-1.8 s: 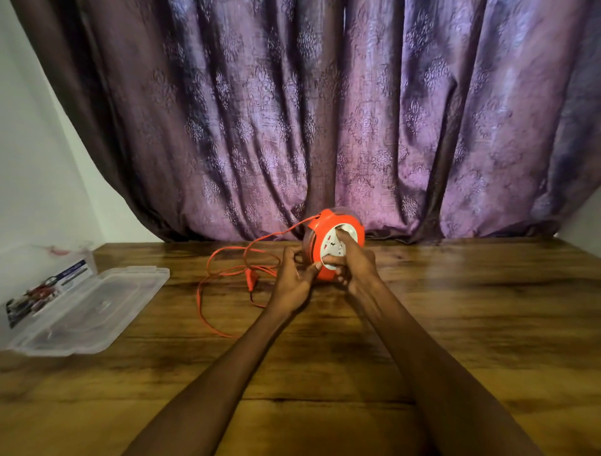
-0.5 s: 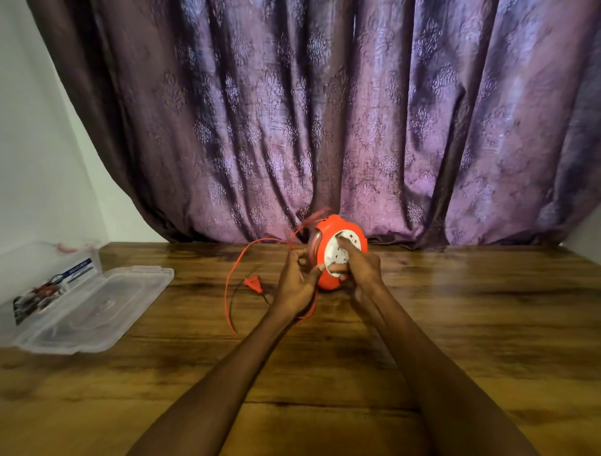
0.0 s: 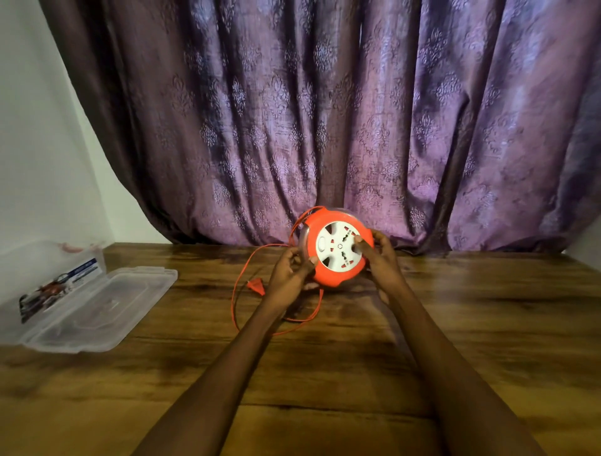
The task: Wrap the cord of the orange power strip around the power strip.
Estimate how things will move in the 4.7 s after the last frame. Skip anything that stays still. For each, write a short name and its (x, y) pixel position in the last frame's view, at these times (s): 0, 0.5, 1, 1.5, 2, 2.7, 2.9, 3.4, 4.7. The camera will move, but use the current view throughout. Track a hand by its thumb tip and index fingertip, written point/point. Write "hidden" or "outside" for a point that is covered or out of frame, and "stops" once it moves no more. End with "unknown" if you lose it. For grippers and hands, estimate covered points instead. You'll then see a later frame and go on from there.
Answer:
round orange and white power strip reel with cord: (336, 246) (343, 264) (364, 240) (350, 256) (347, 253) (321, 245) (327, 246) (335, 251) (329, 257)
left hand: (315, 259)/(310, 253) (299, 251)/(303, 250) (300, 276)/(304, 276) (216, 246)/(216, 252) (238, 251)/(242, 237) (304, 254)/(299, 242) (314, 257)/(303, 233) (323, 260)/(313, 242) (315, 262)/(312, 249)
right hand: (355, 241)/(362, 234) (357, 242)/(358, 234) (384, 228)/(386, 223) (370, 239)/(377, 234) (367, 240)/(374, 236) (327, 257)/(333, 234) (324, 263)/(329, 233) (340, 238)/(335, 260) (318, 264)/(333, 239)

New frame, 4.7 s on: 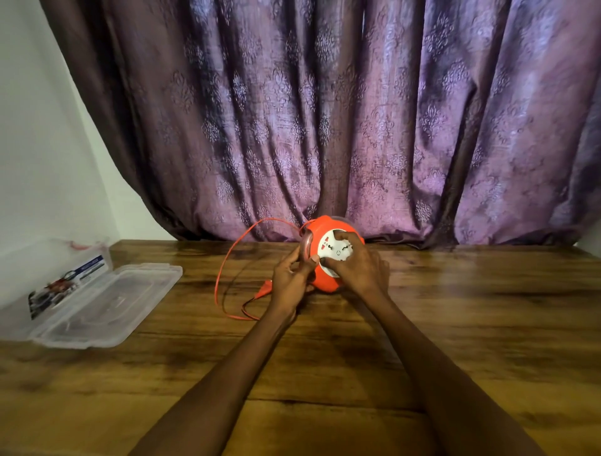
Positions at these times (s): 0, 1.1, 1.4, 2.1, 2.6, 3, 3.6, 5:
round orange and white power strip reel with cord: (332, 252) (339, 246) (350, 245) (343, 263) (340, 266) (339, 264) (330, 282) (335, 283)
left hand: (318, 258)/(316, 244) (291, 245)/(294, 244) (287, 251)/(286, 241) (257, 275)/(260, 281) (237, 291)/(242, 294) (210, 274)/(215, 277) (174, 310)/(173, 312) (200, 310)/(205, 318)
right hand: (322, 259)/(337, 234) (350, 258)/(348, 231) (351, 257)/(353, 230) (341, 270)/(340, 243) (338, 274)/(335, 246) (335, 268)/(338, 242) (323, 278)/(330, 262) (249, 299)/(244, 299)

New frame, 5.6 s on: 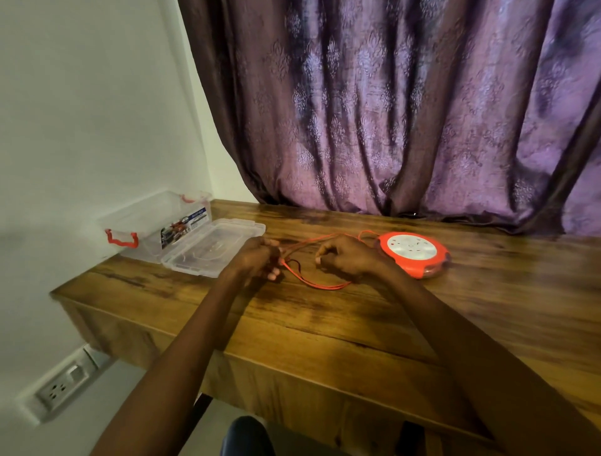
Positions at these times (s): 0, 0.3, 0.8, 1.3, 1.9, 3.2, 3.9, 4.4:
left hand: (278, 252)/(279, 250) (259, 253)/(256, 251) (263, 257)/(259, 255) (333, 271)/(329, 269) (335, 246)/(327, 248) (317, 273)/(317, 282) (343, 241)/(351, 230) (305, 216)/(307, 230)
right hand: (317, 262)/(316, 266) (285, 262)/(286, 255) (314, 237)/(316, 241) (398, 255)/(399, 259) (364, 263)/(387, 276) (342, 260)/(342, 249) (426, 239)/(418, 234) (431, 227)/(427, 213)

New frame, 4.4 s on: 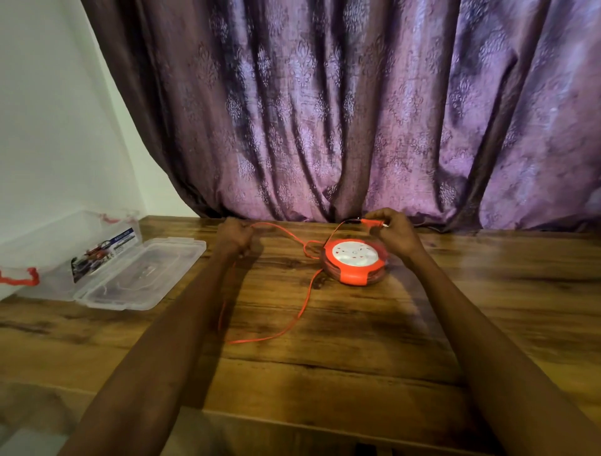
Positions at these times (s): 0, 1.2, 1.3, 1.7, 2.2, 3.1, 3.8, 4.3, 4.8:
round orange and white power strip reel with cord: (355, 260) (355, 260) (355, 260) (355, 260) (355, 260) (355, 264) (365, 221) (379, 211) (357, 215)
left hand: (247, 230)/(250, 244) (298, 253)/(299, 251) (296, 249)/(292, 247) (278, 241)/(272, 241) (262, 244)/(259, 245) (304, 281)/(297, 285) (318, 239)/(320, 261) (341, 242)/(346, 240) (335, 227)/(334, 223)
right hand: (371, 233)/(367, 219) (330, 249)/(319, 237) (327, 248)/(317, 237) (323, 244)/(315, 236) (321, 245)/(313, 243) (369, 259)/(381, 265) (378, 230)/(384, 219) (390, 224)/(397, 212) (374, 228)/(386, 205)

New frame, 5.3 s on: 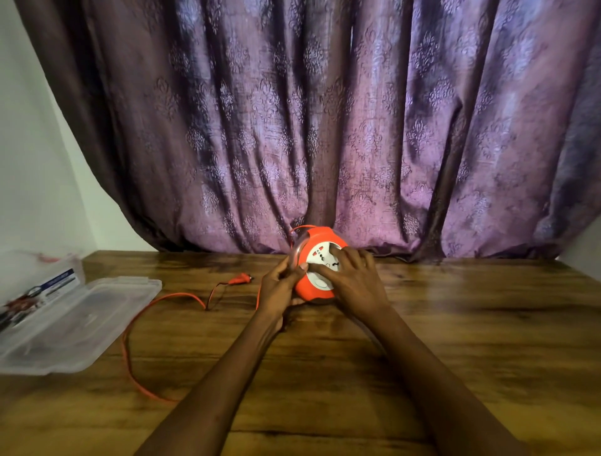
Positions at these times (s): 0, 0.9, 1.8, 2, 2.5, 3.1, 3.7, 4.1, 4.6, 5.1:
round orange and white power strip reel with cord: (321, 264) (332, 268) (313, 269) (318, 267) (319, 270) (320, 251) (329, 253) (302, 266) (308, 275) (331, 267)
left hand: (307, 265)/(304, 255) (319, 278)/(316, 262) (296, 267)/(299, 258) (302, 271)/(303, 260) (304, 266)/(302, 251) (303, 260)/(295, 253) (313, 267)/(303, 259) (279, 259)/(280, 266) (288, 263)/(287, 271) (312, 271)/(301, 258)
right hand: (339, 289)/(313, 269) (327, 259)/(338, 270) (325, 290)/(308, 271) (322, 287)/(316, 257) (310, 260)/(335, 266) (314, 267)/(322, 238) (328, 239)/(330, 260) (316, 282)/(302, 269) (323, 284)/(301, 270) (327, 251)/(330, 272)

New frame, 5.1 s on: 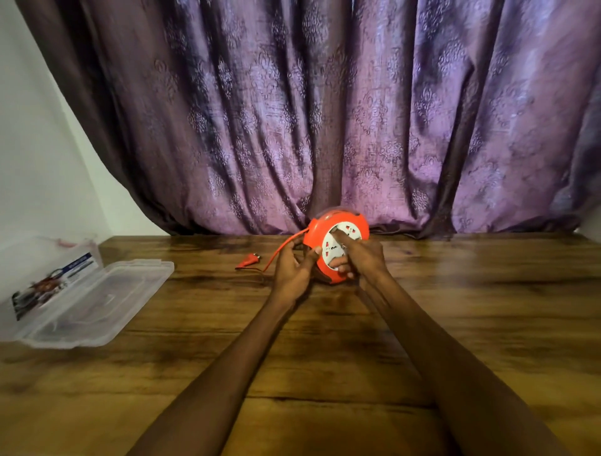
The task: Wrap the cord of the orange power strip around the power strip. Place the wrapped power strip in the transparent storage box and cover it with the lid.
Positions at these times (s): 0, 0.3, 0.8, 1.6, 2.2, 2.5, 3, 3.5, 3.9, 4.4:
round orange and white power strip reel with cord: (337, 244) (314, 241) (309, 256) (336, 237) (312, 253) (315, 254) (313, 250) (307, 276) (261, 251) (200, 268)
left hand: (318, 249)/(307, 236) (290, 238)/(291, 240) (290, 237)/(292, 245) (315, 246)/(305, 237) (291, 238)/(295, 238) (294, 241)/(298, 242) (290, 237)/(294, 238) (286, 248)/(292, 254) (122, 254)/(111, 244) outside
right hand: (332, 228)/(337, 249) (330, 243)/(329, 237) (316, 263)/(302, 262) (333, 225)/(336, 241) (330, 268)/(309, 257) (329, 265)/(308, 256) (331, 250)/(317, 228) (318, 254)/(317, 265) (283, 232)/(275, 247) (227, 248)/(222, 267)

